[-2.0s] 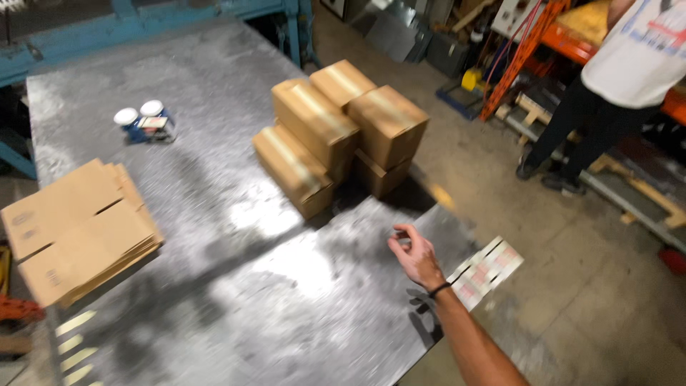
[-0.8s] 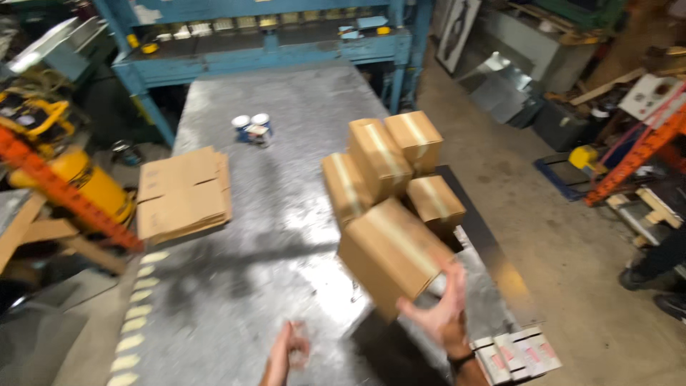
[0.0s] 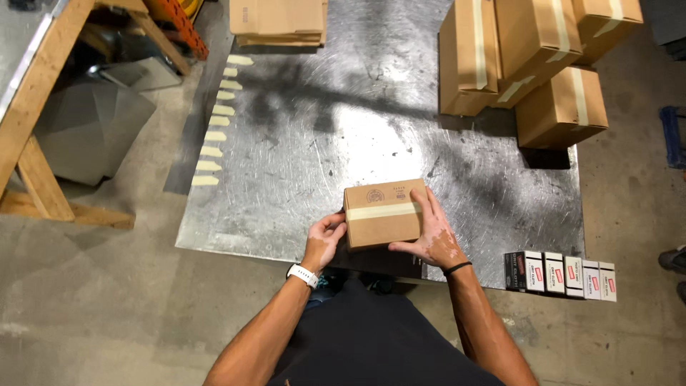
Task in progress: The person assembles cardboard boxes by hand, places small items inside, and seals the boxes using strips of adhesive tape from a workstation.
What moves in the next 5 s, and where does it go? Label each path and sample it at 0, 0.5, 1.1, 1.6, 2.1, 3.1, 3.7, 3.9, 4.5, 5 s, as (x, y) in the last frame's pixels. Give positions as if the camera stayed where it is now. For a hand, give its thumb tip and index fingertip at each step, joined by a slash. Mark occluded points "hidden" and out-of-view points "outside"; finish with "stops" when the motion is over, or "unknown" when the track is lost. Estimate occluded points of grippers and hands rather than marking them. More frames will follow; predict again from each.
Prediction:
strip of masking tape: (383, 211) (386, 216) (385, 216) (375, 214) (407, 212) (524, 208) (400, 249) (345, 246) (180, 201) (202, 202)
left hand: (348, 224)/(346, 215) (351, 228)/(348, 220) (351, 231)/(350, 226) (331, 222)/(328, 223) (346, 208)/(350, 199) (355, 214)/(362, 193) (397, 263)/(398, 278) (321, 260)/(323, 267) (164, 195)/(164, 199) (191, 198)/(193, 207)
right hand: (387, 252)/(412, 191) (391, 252)/(414, 195) (391, 252)/(415, 193) (383, 251)/(414, 196) (353, 207)/(351, 203) (582, 209)/(580, 207) (413, 240)/(415, 232) (347, 247)/(342, 229) (196, 202)/(204, 203) (202, 197)/(212, 198)

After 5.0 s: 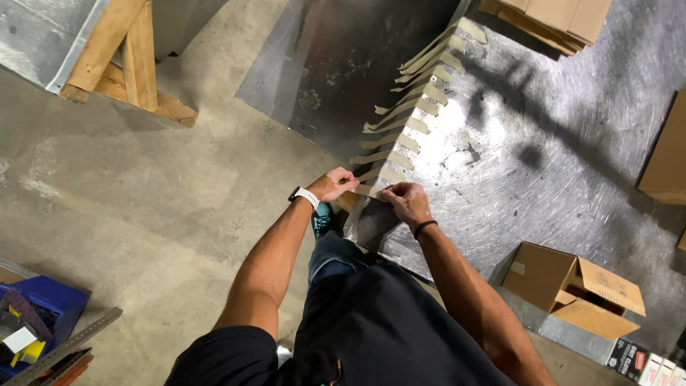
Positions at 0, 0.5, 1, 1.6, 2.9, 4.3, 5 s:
small brown cardboard box: (571, 289) (571, 289) (571, 289) (571, 289) (571, 289) (582, 286) (557, 265)
strip of masking tape: (367, 191) (368, 192) (381, 194) (392, 197) stops
blue jar with white lid: hidden hidden hidden hidden (627, 310) (601, 296) outside
left hand: (360, 184)/(352, 189) (357, 182)/(341, 170) (394, 198)/(355, 193) (541, 280)/(547, 246) (570, 280)/(598, 244) (584, 253)/(554, 250) (563, 234)/(529, 241)
right hand: (380, 193)/(384, 193) (382, 197)/(405, 204) (389, 204)/(408, 215) (590, 303)/(594, 327) (608, 358)/(658, 339) (583, 305)/(604, 276) outside

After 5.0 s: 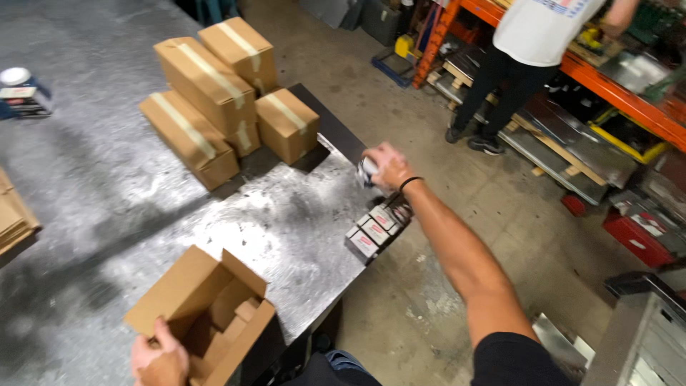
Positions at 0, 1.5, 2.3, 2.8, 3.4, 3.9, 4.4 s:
small brown cardboard box: (206, 318) (224, 324) (190, 307) (194, 309) (211, 295) (215, 293) (206, 306)
blue jar with white lid: (370, 172) (375, 189) stops
strip of masking tape: hidden hidden (175, 306) (178, 307) (201, 296) (203, 294) (181, 312)
left hand: (158, 317)/(164, 343) (144, 349)/(177, 362) (154, 337)/(150, 334) (151, 340)/(151, 334) (167, 335)/(165, 331) (168, 329)/(168, 325) (137, 347)/(140, 345)
right hand: (373, 174)/(363, 156) (220, 254)/(236, 262) (213, 295)/(219, 264) (212, 299)/(221, 277) (224, 293)/(233, 266) (227, 289)/(226, 251) (214, 293)/(192, 265)

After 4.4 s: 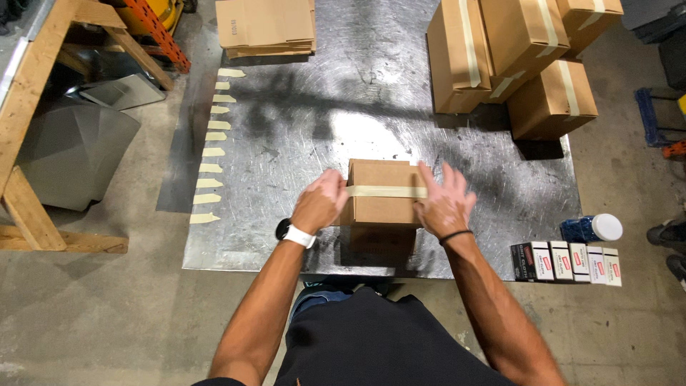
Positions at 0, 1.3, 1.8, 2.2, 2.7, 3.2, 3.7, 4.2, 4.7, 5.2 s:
small brown cardboard box: (384, 199) (391, 200) (398, 194) (398, 194) (398, 194) (398, 194) (398, 194) (398, 194) (401, 200) (411, 203)
strip of masking tape: (384, 192) (526, 168) (291, 273) (156, 258) (183, 245) (204, 237) (195, 236) (208, 232) stops
left hand: (346, 190)/(343, 190) (388, 214)/(376, 176) (299, 267)/(299, 265) (162, 265)/(170, 261) (177, 241)/(184, 244) (203, 237)/(206, 239) (209, 253)/(199, 249) (221, 220)/(187, 198) (380, 149)/(368, 165) (392, 201)/(378, 193)
right hand: (411, 198)/(414, 164) (520, 173)/(527, 172) (303, 249)/(305, 246) (161, 258)/(163, 253) (197, 244)/(207, 244) (205, 235)/(218, 233) (206, 238)/(237, 235) (291, 229)/(304, 244) (418, 243)/(432, 247) (427, 213)/(448, 200)

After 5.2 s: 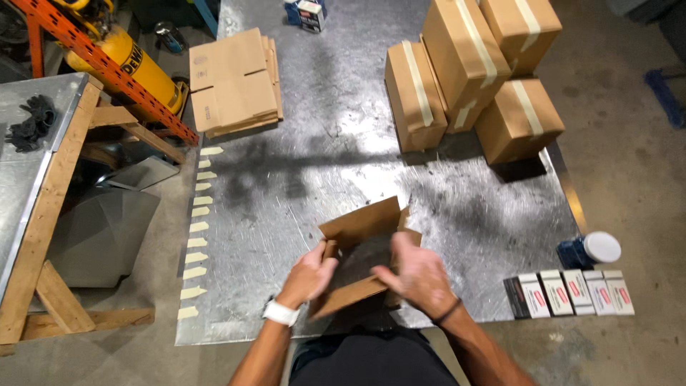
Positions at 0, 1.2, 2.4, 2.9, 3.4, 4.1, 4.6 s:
small brown cardboard box: (362, 257) (303, 194) (223, 100) stops
small brown cardboard box: (519, 121) (519, 121) (519, 121) (515, 115) (495, 166) (369, 276) (368, 277)
strip of masking tape: (527, 108) (527, 108) (527, 108) (527, 98) (509, 149) (364, 275) (362, 275)
left hand: (336, 262)/(326, 253) (295, 255)/(290, 275) unknown
right hand: (375, 268)/(395, 251) (322, 239)/(322, 228) (455, 213)/(474, 197) (495, 127)/(543, 106) (487, 190)/(526, 157) (400, 321)/(376, 265) (394, 322)/(377, 263)

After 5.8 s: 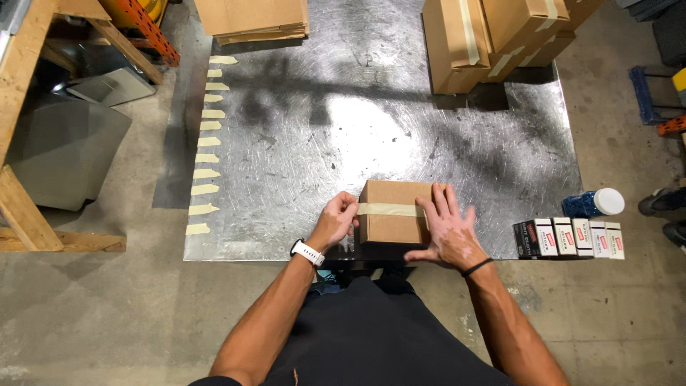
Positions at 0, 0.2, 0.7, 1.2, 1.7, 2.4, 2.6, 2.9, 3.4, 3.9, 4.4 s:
strip of masking tape: (390, 209) (380, 207) (417, 208) (504, 208) (469, 263) (197, 299) (170, 278) (196, 251) (206, 246) (196, 246) (196, 246)
left hand: (356, 205)/(358, 206) (358, 199)/(355, 192) (382, 219)/(358, 177) (390, 232)/(383, 199) (463, 288)/(451, 240) (195, 298)/(197, 289) (153, 274)/(158, 274) (187, 247)/(189, 249) (206, 253)/(199, 243) (203, 245)/(172, 238) (386, 198)/(384, 167)
right hand: (406, 256)/(417, 201) (374, 225)/(388, 193) (371, 203)/(371, 201) (548, 196)/(558, 188) (469, 261)/(467, 249) (217, 287)/(216, 282) (193, 270)/(193, 271) (203, 249)/(209, 243) (203, 249)/(219, 242) (257, 286)/(277, 291) (440, 238)/(449, 219)

